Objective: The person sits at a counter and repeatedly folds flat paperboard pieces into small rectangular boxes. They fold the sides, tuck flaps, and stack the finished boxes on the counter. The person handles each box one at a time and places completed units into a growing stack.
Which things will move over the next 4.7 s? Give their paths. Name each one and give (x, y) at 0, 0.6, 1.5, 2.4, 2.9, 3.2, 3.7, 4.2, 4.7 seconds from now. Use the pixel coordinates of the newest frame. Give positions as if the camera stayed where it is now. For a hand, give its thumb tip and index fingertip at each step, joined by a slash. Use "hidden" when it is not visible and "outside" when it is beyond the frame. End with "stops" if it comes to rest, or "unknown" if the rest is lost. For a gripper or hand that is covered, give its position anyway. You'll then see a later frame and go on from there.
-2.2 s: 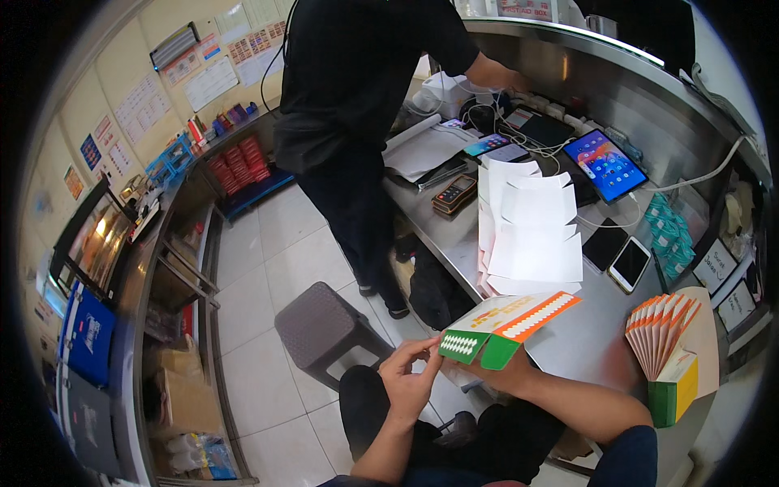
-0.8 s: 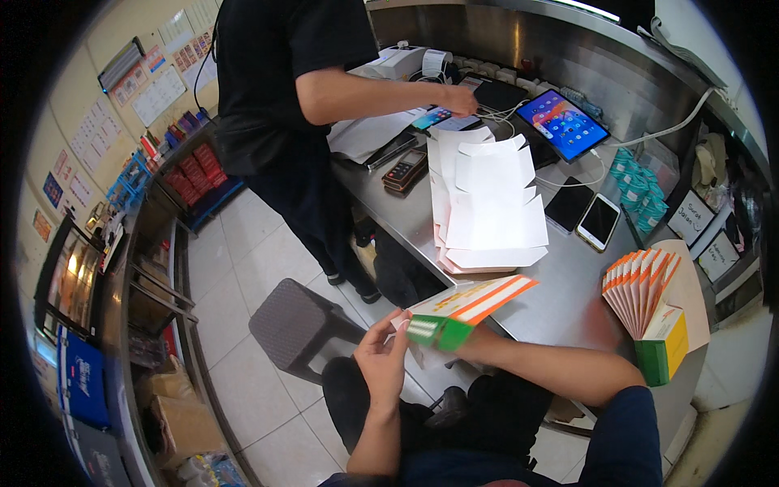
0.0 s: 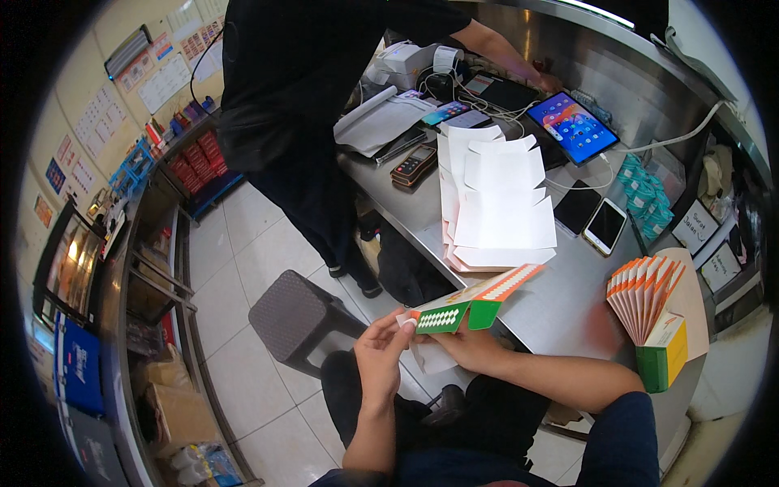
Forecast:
orange, green and yellow paperboard box: (469, 309) (477, 302) (466, 317) (418, 340) (423, 344) (426, 351) (417, 351) (409, 342) (404, 343)
left hand: (408, 325)/(403, 311) (420, 330)/(409, 312) (422, 332)/(409, 320) (411, 323)/(392, 316) (421, 317)/(419, 312) (426, 325)/(421, 316) (418, 323)/(416, 312) (416, 327)/(409, 316) (357, 322)/(351, 314)
right hand: (426, 324)/(417, 316) (433, 335)/(431, 321) (429, 345)/(425, 326) (430, 311)/(431, 300) (433, 310)/(428, 304) (431, 317)/(426, 317) (427, 320)/(424, 310) (423, 326)/(424, 317) (440, 292)/(447, 289)

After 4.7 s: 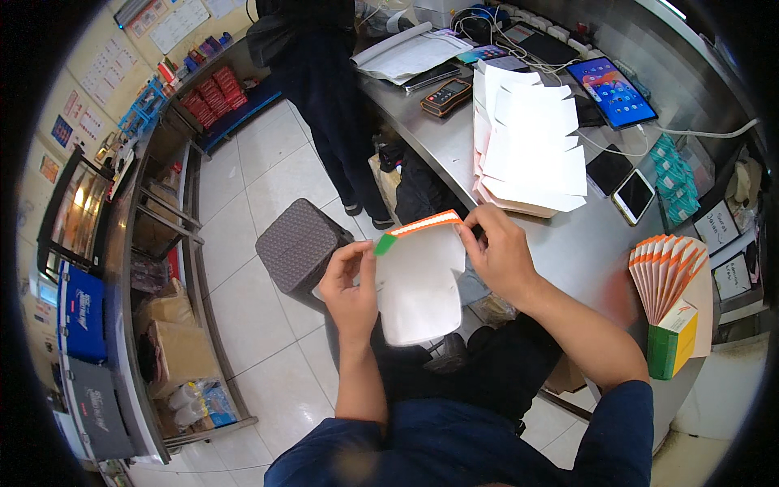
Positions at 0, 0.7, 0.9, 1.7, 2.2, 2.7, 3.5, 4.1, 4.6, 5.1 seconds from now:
orange, green and yellow paperboard box: (420, 278) (462, 296) (462, 262) (468, 254) (471, 250) (453, 307) (472, 295) (441, 277) (426, 248) (446, 299)
left hand: (372, 251)/(366, 242) (426, 261)/(417, 250) (430, 264)/(422, 250) (443, 266)/(423, 259) (448, 269)/(432, 255) (412, 272)/(409, 239) (455, 273)/(459, 297) (408, 255)/(426, 258) (456, 270)/(447, 242) (427, 297)/(431, 250)
right hand: (464, 228)/(472, 225) (441, 265)/(439, 262) (446, 257)/(440, 250) (442, 266)/(435, 257) (445, 259)/(442, 255) (447, 257)/(439, 249) (487, 219)/(467, 241) (464, 263)/(461, 267) (448, 287)/(434, 250) (450, 278)/(448, 222)

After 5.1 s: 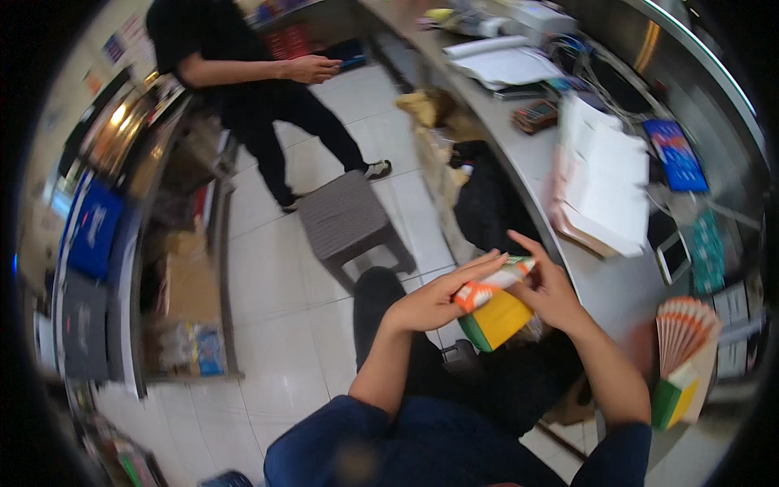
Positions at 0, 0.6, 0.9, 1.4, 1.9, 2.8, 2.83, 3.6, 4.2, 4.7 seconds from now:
orange, green and yellow paperboard box: (497, 304) (677, 393) (677, 389) (671, 370) (679, 368) stops
orange, green and yellow paperboard box: (606, 180) (606, 180) (606, 180) (606, 180) (606, 180) (389, 288) (401, 313) (493, 279) (489, 293) (483, 301)
left hand: (478, 299)/(493, 255) (499, 387)/(540, 302) (507, 366)/(542, 310) (511, 360)/(542, 315) (585, 228)/(595, 202) (386, 292)/(381, 297) (397, 279)/(393, 285) (495, 246)/(498, 244) (500, 252)/(503, 249) (493, 260)/(496, 252)
right hand: (504, 285)/(514, 233) (627, 414)/(686, 339) (665, 403)/(697, 360) (655, 375)/(682, 348) (621, 359)/(636, 356) (429, 335)/(423, 288) (439, 327)/(434, 291) (520, 254)/(519, 252) (521, 252)/(522, 255) (515, 256)/(519, 260)

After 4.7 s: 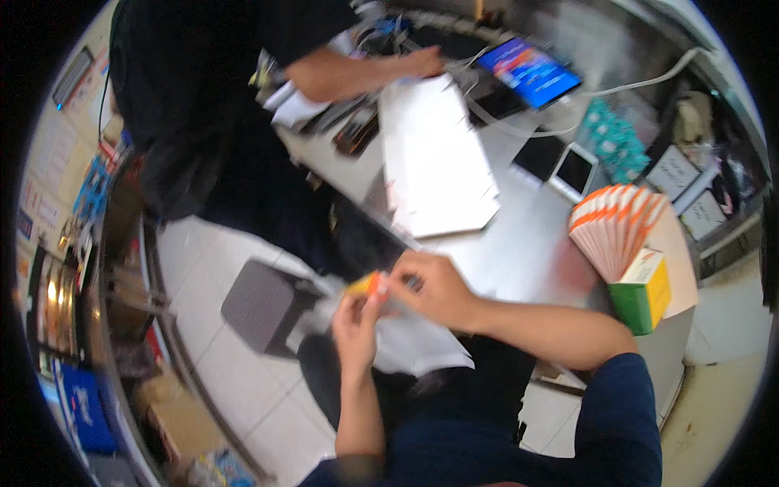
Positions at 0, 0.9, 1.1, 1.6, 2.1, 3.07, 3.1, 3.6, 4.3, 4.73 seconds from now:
orange, green and yellow paperboard box: (396, 329) (389, 311) (389, 310) (376, 311) (384, 316) (347, 317) (346, 316) (383, 313) (399, 313) (392, 302)
left hand: (378, 293)/(380, 282) (377, 297)/(379, 285) (378, 296)/(381, 287) (368, 296)/(370, 290) (374, 296)/(371, 286) (329, 312)/(306, 326) (323, 312)/(300, 324) (319, 310)/(322, 299) (370, 310)/(364, 299) (349, 307)/(347, 297)
right hand: (390, 283)/(399, 282) (387, 298)/(402, 293) (388, 297)/(405, 291) (387, 298)/(391, 294) (387, 296)/(386, 290) (395, 292)/(395, 280) (395, 289)/(396, 278) (405, 252)/(415, 246) (387, 303)/(382, 289) (387, 292)/(390, 270)

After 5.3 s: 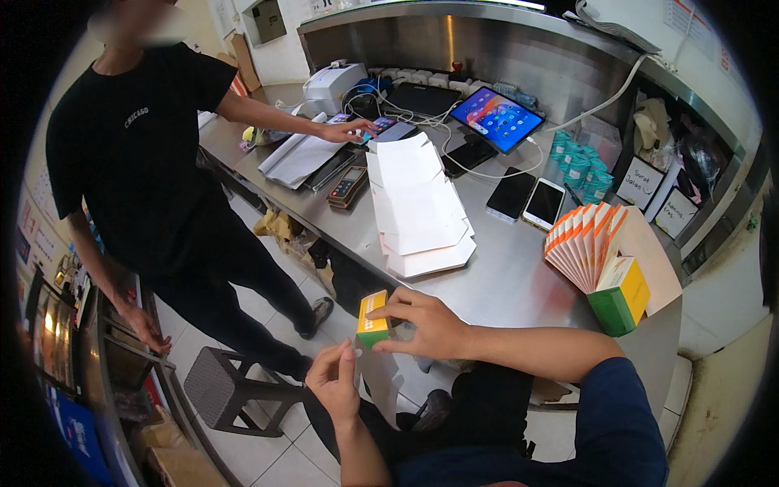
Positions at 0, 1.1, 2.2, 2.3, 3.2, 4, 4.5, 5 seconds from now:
orange, green and yellow paperboard box: (377, 347) (384, 336) (409, 339) (410, 342) (278, 307) (327, 329) (348, 363) (349, 362)
left hand: (349, 349)/(348, 341) (365, 336)/(357, 324) (377, 338)/(368, 324) (380, 339)/(369, 327) (258, 378)/(232, 360) (363, 337)/(344, 325) (382, 337)/(380, 323) (371, 342)/(370, 329)
right hand: (381, 346)/(374, 317) (387, 324)/(388, 322) (385, 341)/(382, 333) (384, 344)/(380, 334) (395, 413)/(385, 397) (393, 334)/(373, 318) (390, 321)/(395, 320) (388, 331)/(388, 325)

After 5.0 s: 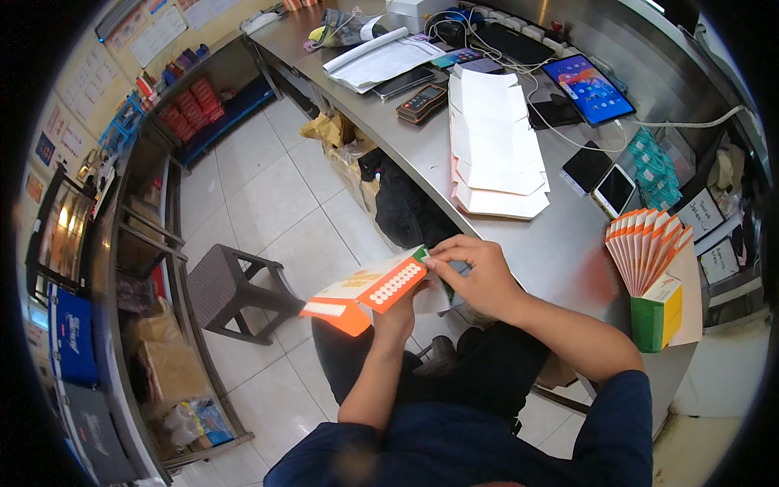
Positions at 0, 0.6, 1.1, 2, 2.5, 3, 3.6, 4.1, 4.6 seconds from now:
orange, green and yellow paperboard box: (380, 287) (392, 293) (389, 290) (407, 249) (489, 268) (490, 252) (497, 225) (508, 244) (491, 271)
left hand: (408, 272)/(409, 257) (422, 294)/(411, 269) (414, 289)/(411, 264) (358, 264)/(359, 250) (414, 283)/(409, 261) (419, 279)/(416, 255) (433, 268)/(428, 243) (435, 262)/(433, 245) (421, 271)/(416, 256)
right hand: (433, 266)/(434, 258) (433, 274)/(441, 263) (433, 276)/(441, 265) (445, 241)/(452, 241) (443, 290)/(437, 260) (452, 271)/(442, 252) (460, 252)/(457, 240) (464, 260)/(459, 251) (438, 287)/(428, 273)

